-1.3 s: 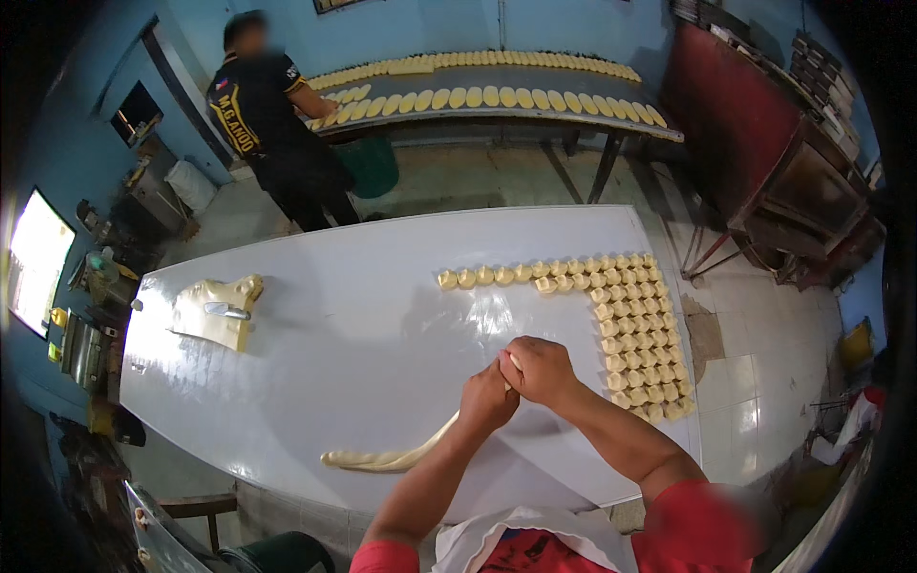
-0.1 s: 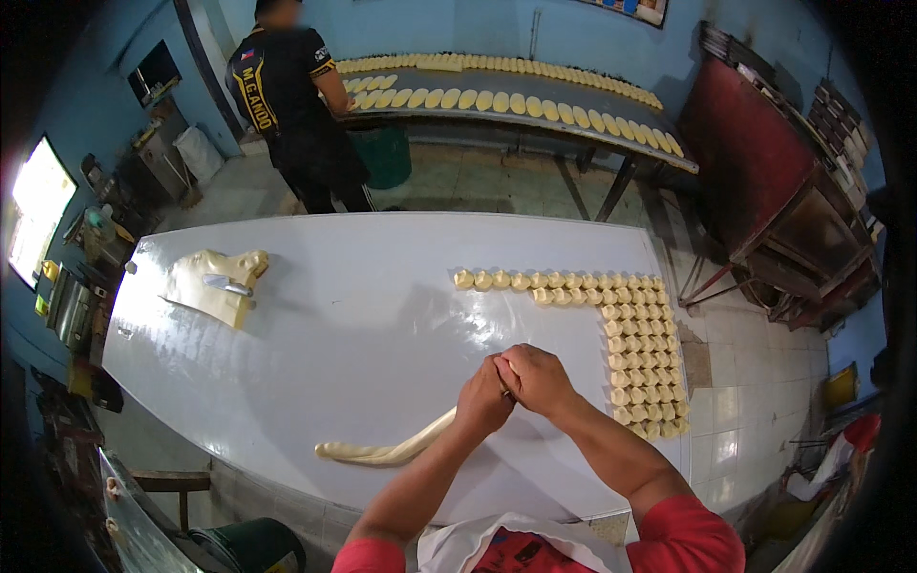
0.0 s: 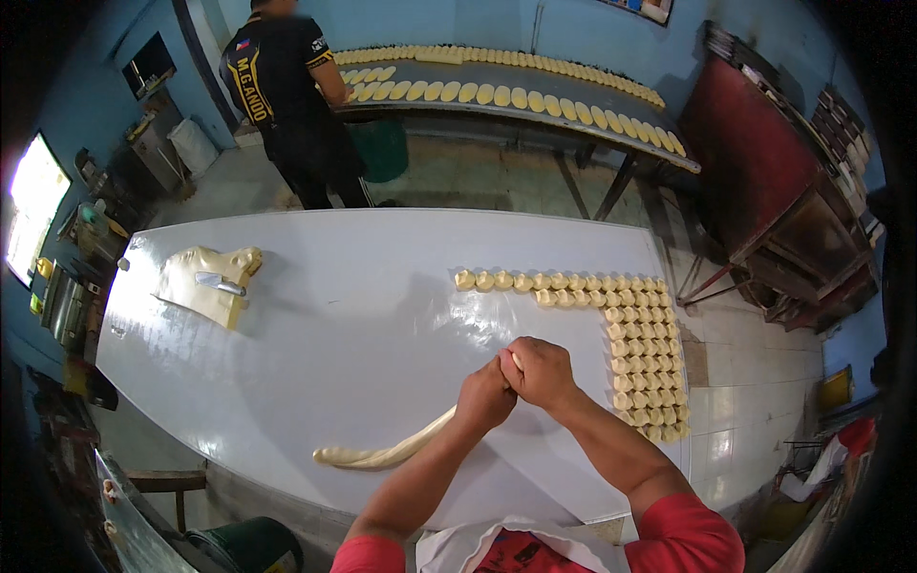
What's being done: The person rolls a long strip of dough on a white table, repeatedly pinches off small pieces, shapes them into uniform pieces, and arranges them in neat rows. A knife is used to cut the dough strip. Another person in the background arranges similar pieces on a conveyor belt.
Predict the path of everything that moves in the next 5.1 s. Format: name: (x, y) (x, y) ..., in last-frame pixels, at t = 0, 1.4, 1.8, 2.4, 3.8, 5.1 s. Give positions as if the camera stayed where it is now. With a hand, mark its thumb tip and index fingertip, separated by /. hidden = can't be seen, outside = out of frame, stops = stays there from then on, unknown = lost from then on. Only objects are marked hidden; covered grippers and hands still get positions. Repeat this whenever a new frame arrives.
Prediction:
rolled dough rope: (418, 438) (409, 426) (413, 447) (411, 446) (387, 433) (410, 448)
left hand: (512, 380)/(512, 366) (496, 370)/(489, 359) (510, 407)/(505, 397) (483, 417)/(466, 394) (466, 393)/(451, 381) (414, 464)/(408, 436)
right hand: (502, 352)/(514, 352) (481, 345)/(489, 345) (504, 314)/(511, 295) (478, 400)/(477, 384) (445, 372)/(449, 354) (461, 462)/(452, 441)

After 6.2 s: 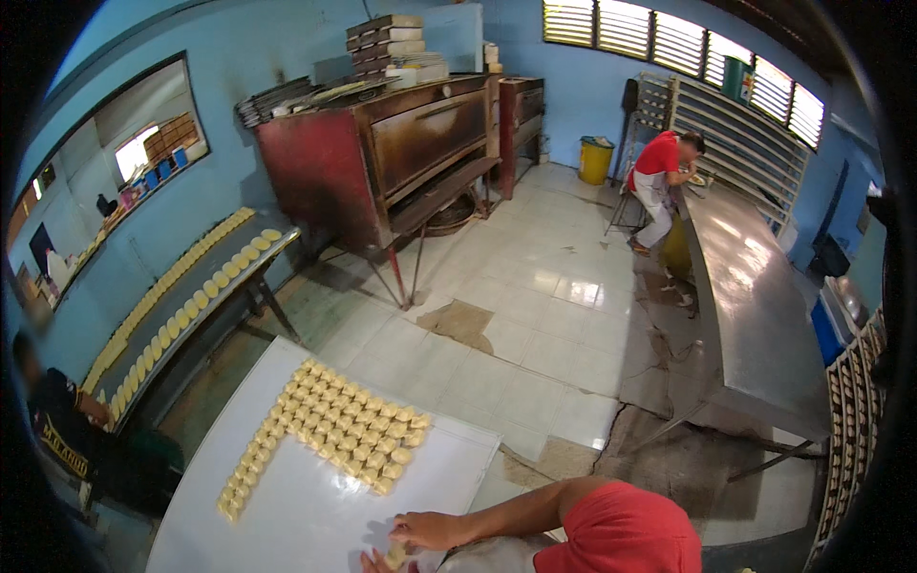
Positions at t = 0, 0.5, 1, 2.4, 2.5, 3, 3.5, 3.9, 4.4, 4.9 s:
rolled dough rope: (396, 554) (335, 567) (329, 555) (336, 552) (334, 549) (324, 540) (306, 536) (319, 525) (324, 525) (305, 542)
left hand: (408, 556)/(392, 541) (348, 512)/(324, 502) (352, 510)/(342, 502) (355, 524)/(351, 518) (349, 524)/(347, 521) (338, 510)/(305, 504) (313, 509)/(307, 508) (331, 519)/(327, 517) (342, 519)/(316, 518) (312, 531)/(308, 531)
right hand: (410, 551)/(394, 538) (319, 510)/(326, 501) (293, 453)/(298, 438) (300, 469)/(297, 454) (299, 466)/(296, 451) (319, 523)/(319, 517) (281, 505)/(287, 500) (293, 472)/(287, 459) (309, 525)/(306, 519) (286, 531)/(291, 525)

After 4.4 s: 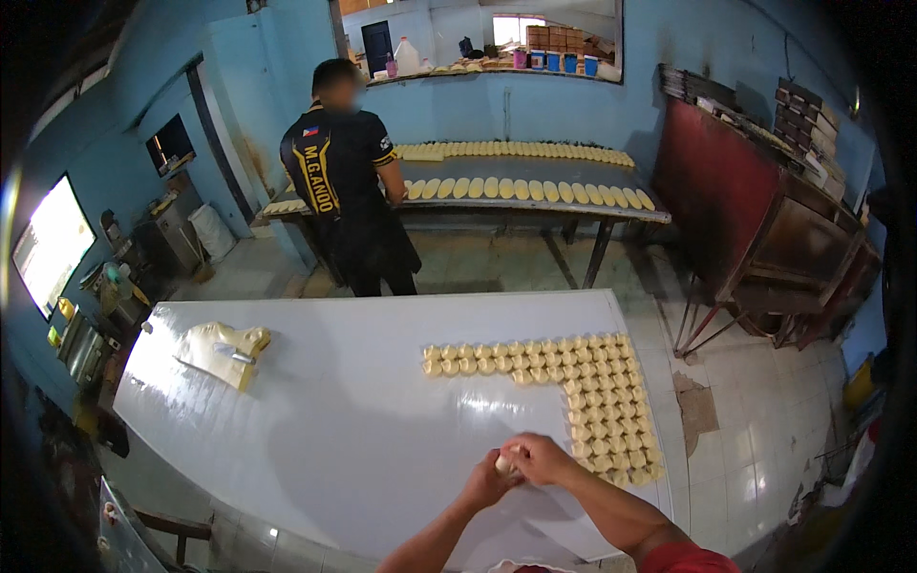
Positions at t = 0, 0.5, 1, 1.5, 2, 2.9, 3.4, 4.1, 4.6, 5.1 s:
rolled dough rope: (504, 464) (484, 466) (465, 481) (466, 466) (462, 437) (457, 460) (454, 448) (439, 461) (435, 444) (429, 465)
small dough piece: hidden hidden hidden hidden (472, 420) (480, 378) stops
small dough piece: hidden hidden hidden hidden hidden hidden (459, 407) (462, 379) stops
left hand: (521, 473)/(500, 449) (499, 463)/(493, 458) (476, 483)/(472, 478) (482, 484)/(463, 452) (475, 445)/(471, 433) (473, 479)/(457, 459) (465, 461)/(467, 450) (457, 471)/(428, 434) (449, 447)/(443, 438) (442, 465)/(442, 466)
right hand: (501, 457)/(500, 447) (487, 448)/(496, 448) (503, 391)/(510, 380) (459, 464)/(459, 454) (461, 413)/(471, 415) (452, 458)/(453, 446) (450, 409)/(467, 405) (439, 457)/(443, 452) (428, 428)/(439, 429) (452, 397)/(458, 383)

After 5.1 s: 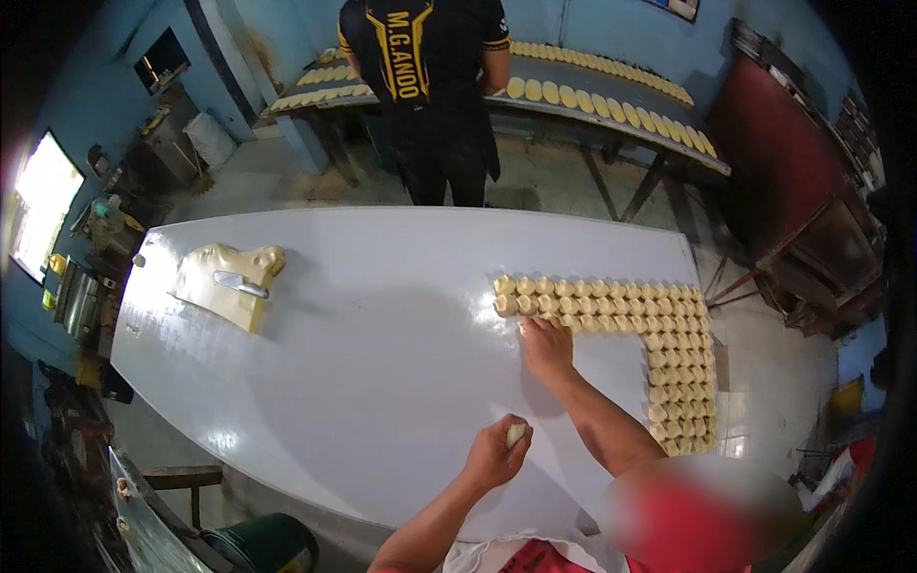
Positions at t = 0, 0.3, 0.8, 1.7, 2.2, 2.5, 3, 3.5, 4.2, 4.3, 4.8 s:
rolled dough rope: (514, 434) (506, 433) (507, 417) (521, 448) (561, 441) (614, 460) (643, 484) (584, 454) (659, 527) (672, 545) (667, 561)
small dough piece: hidden hidden hidden hidden hidden hidden (641, 378) (631, 341) hidden hidden hidden
left hand: (533, 435)/(529, 434) (521, 430)/(484, 390) (517, 422)/(503, 414) (540, 446)/(523, 413) (569, 458)/(555, 436) (616, 464)/(613, 448) (636, 493)/(647, 488) (592, 458)/(588, 453) (671, 513)/(658, 530) (685, 536)/(672, 547) unknown
right hand: (522, 338)/(529, 320) (515, 367)/(517, 351) (504, 418)/(511, 407) (506, 327)/(505, 311) (567, 446)/(561, 431) (623, 455)/(627, 448) (627, 385)/(640, 383) (623, 353)/(631, 337) (653, 538)/(666, 524) (669, 549)/(682, 537) (664, 563)/(672, 552)

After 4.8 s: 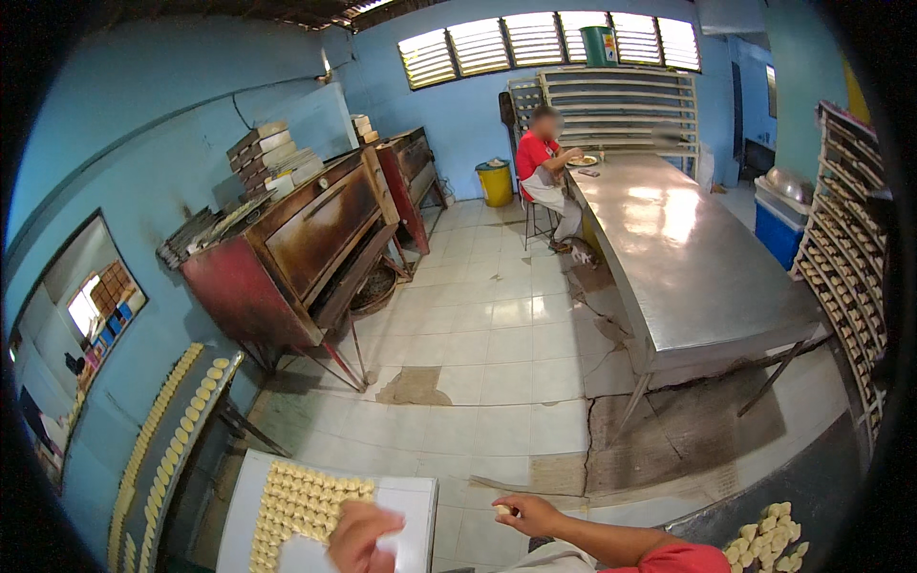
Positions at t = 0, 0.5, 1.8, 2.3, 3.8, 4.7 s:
rolled dough rope: (503, 510) outside outside hidden hidden hidden
right hand: (497, 519)/(495, 505) outside outside unknown

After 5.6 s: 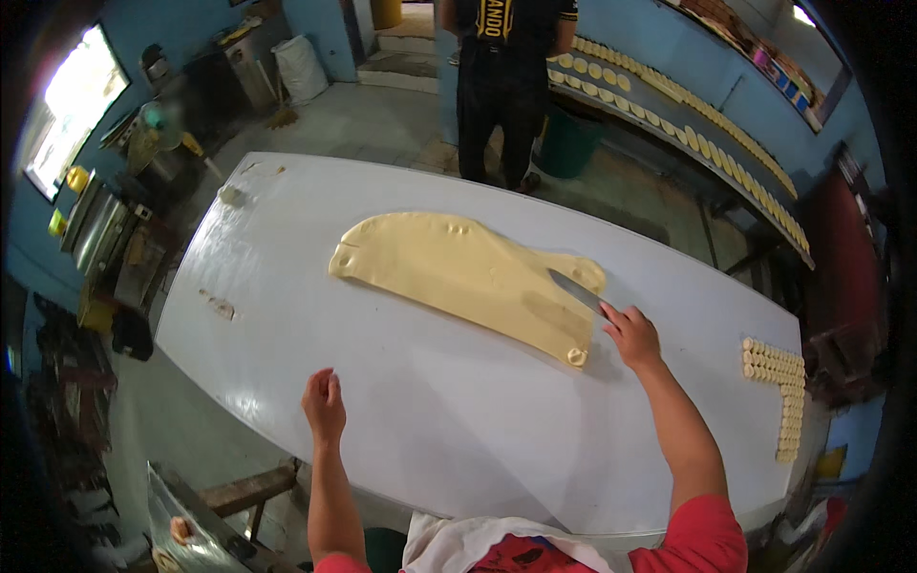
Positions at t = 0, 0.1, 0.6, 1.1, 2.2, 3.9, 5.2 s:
kitchen knife: (589, 298) (570, 283) (555, 272) stops
long flat dough strip: (458, 298) (458, 298) (461, 318) (509, 376) (597, 503) (644, 496) (604, 497)
left hand: (328, 377)/(327, 372) (338, 330)/(336, 326) (363, 262)/(354, 258) (525, 348)/(517, 306) (655, 524)/(664, 487) (747, 466)/(748, 447) (709, 500)/(707, 480)
right hand: (604, 332)/(604, 305) (587, 302)/(595, 277) (555, 343)/(576, 348) (640, 426)/(655, 420) (720, 513)/(737, 497) (752, 459)/(764, 441) (732, 505)/(744, 487)

